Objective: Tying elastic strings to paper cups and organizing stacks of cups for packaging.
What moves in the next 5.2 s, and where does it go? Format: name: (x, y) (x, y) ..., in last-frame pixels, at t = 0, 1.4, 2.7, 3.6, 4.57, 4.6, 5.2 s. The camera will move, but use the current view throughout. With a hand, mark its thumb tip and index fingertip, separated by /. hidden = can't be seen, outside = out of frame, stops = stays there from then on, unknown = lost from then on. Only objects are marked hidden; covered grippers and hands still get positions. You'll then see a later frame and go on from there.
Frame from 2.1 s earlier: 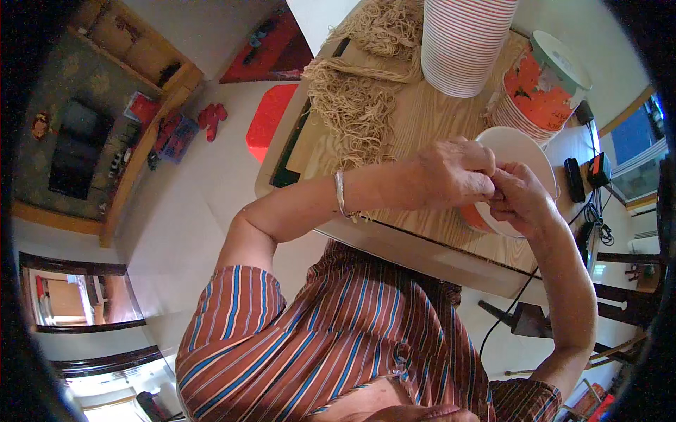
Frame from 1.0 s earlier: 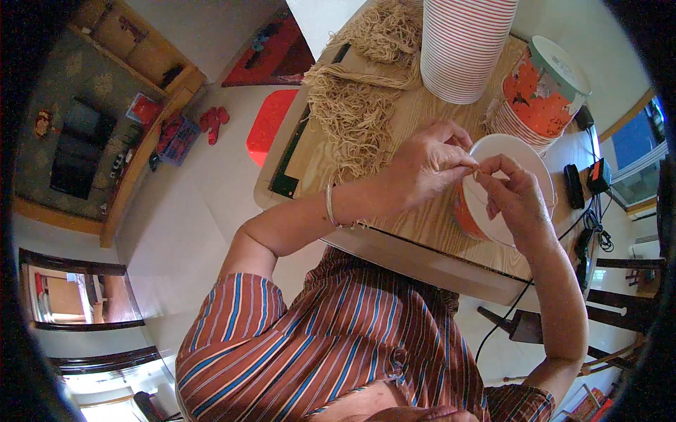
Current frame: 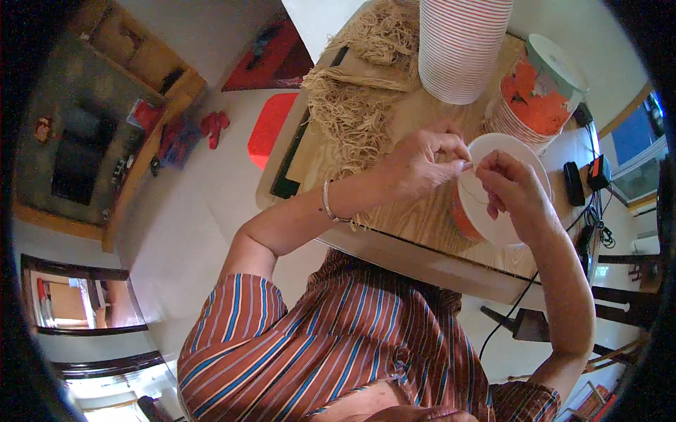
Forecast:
orange paper cup with white interior: (501, 190) (497, 191) (507, 171) (502, 177) stops
beige elastic string: (468, 177) (450, 160) (492, 147) (484, 179) (468, 178) (468, 177) (467, 166)
left hand: (464, 169)/(464, 164) (429, 133)/(435, 129) (482, 151)/(488, 150) (467, 191)/(475, 182) (461, 183)/(461, 172) (461, 183)/(460, 172) (459, 166)/(458, 163)
right hand: (483, 170)/(482, 177) (479, 172)/(478, 176) (480, 181)/(474, 160) (477, 159)/(474, 177) (472, 165)/(472, 179) (472, 165)/(471, 178) (471, 169)/(474, 172)

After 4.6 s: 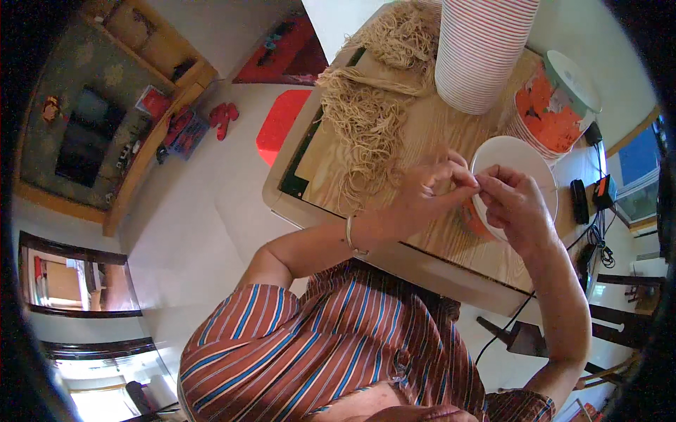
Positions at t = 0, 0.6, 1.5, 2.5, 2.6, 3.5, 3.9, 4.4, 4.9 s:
left hand: (471, 194)/(471, 183) (470, 176)/(470, 173) (472, 188)/(474, 179) (470, 193)/(472, 183) (470, 192)/(470, 178) (470, 187)/(473, 182) (471, 189)/(472, 182) (473, 187)/(471, 179) (467, 181)/(470, 179)

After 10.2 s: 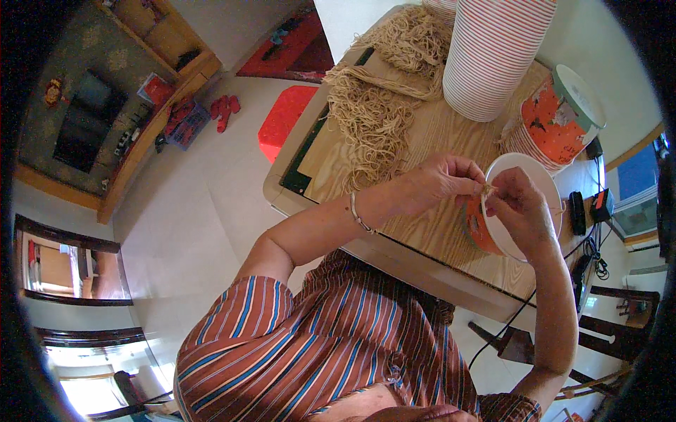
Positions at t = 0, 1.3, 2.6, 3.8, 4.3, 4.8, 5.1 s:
left hand: (479, 189)/(483, 188) (486, 198)/(485, 191) (485, 189)/(487, 190) (488, 195)/(488, 192) (487, 195)/(486, 191) (490, 198)/(489, 193) (490, 200)/(490, 194)
right hand: (492, 200)/(495, 191) (495, 189)/(496, 195) (494, 194)/(496, 186) (508, 186)/(504, 193) (501, 193)/(498, 187) (505, 184)/(504, 191) (505, 183)/(504, 192)

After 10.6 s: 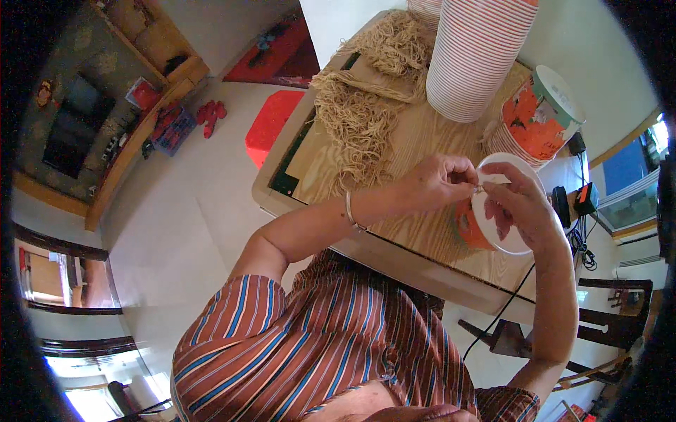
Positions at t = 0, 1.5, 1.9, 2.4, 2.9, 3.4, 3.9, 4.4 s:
left hand: (472, 193)/(472, 190) (464, 195)/(462, 191) (463, 195)/(463, 191) (462, 202)/(460, 193) (467, 200)/(462, 194) stops
right hand: (493, 179)/(486, 178) (484, 196)/(484, 195) (483, 196)/(485, 198) (484, 194)/(488, 194) (488, 188)/(489, 189) (487, 187)/(489, 189) (485, 186)/(484, 191) (483, 180)/(488, 183)

